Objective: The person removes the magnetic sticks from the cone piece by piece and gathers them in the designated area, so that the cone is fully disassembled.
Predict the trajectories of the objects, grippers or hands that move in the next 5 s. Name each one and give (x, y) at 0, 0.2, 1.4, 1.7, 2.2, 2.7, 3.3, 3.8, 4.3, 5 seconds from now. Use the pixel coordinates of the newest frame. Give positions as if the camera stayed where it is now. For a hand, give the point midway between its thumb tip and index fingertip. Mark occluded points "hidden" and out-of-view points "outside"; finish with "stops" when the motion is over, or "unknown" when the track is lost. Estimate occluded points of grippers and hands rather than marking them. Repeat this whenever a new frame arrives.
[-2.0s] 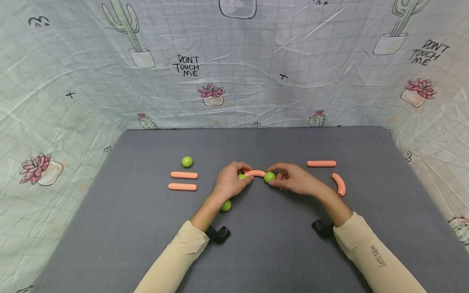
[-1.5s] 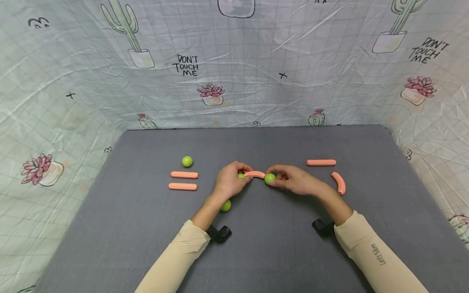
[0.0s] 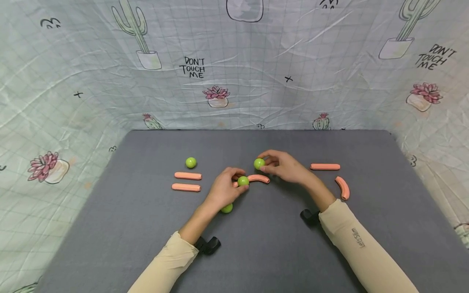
green magnetic ball: (259, 164) (255, 164) (229, 157) (226, 157) stops
right hand: (257, 165) (253, 164) (227, 157) (224, 157) (221, 157) (222, 155) (239, 162) (251, 172) (254, 181) (256, 184)

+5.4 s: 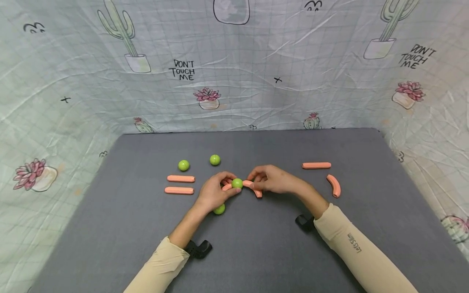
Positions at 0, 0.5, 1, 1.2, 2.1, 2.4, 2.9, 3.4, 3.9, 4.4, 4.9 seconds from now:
curved pink magnetic stick: (254, 187) (255, 187) (263, 183) (267, 181) (290, 178) (299, 177) (311, 179) (319, 180) (322, 183) stops
right hand: (248, 185) (247, 186) (254, 180) (260, 181) (283, 181) (292, 180) (305, 180) (312, 182) (315, 186) (313, 185) (308, 177)

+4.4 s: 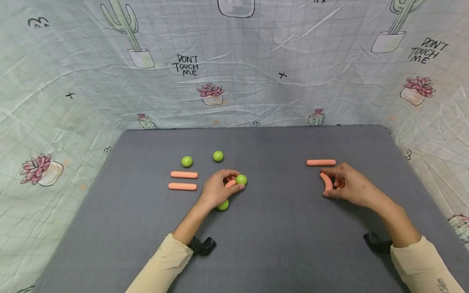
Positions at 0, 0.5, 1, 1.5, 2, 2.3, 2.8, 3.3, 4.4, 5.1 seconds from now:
green magnetic ball: (241, 180) (241, 180) (241, 181) (243, 182) (244, 183) (245, 183) (245, 183) (246, 184) (248, 170) (238, 161)
left hand: (240, 181) (236, 183) (232, 185) stops
right hand: (318, 183) (312, 174) (292, 176) (269, 179) (254, 180) (248, 182) (242, 184) (242, 186) (244, 171) (236, 162)

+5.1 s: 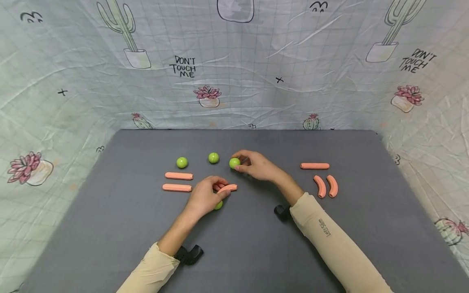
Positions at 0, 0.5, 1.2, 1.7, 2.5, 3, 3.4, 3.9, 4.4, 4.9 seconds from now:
green magnetic ball: (234, 164) (231, 160) (227, 157) stops
curved pink magnetic stick: (227, 188) (227, 188) (227, 188) (227, 189) (239, 189) (244, 187) (245, 187) (246, 188) (247, 187) (252, 184)
green magnetic ball: (218, 204) (218, 204) (218, 204) (217, 202) (222, 193) (228, 188) stops
right hand: (232, 164) (229, 160) (224, 158) (225, 159) (238, 177) (244, 189) (245, 192) (245, 194) (245, 192) (247, 183)

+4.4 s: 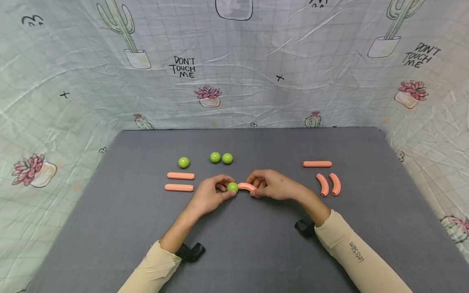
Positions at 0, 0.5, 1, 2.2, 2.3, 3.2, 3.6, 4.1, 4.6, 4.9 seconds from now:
curved pink magnetic stick: (248, 186) (253, 183) (261, 181) (284, 176) (287, 175) (309, 177) (313, 180) (313, 183) stops
right hand: (247, 191) (248, 183) (254, 180) (278, 180) (281, 179) (303, 180) (305, 181) (306, 184) stops

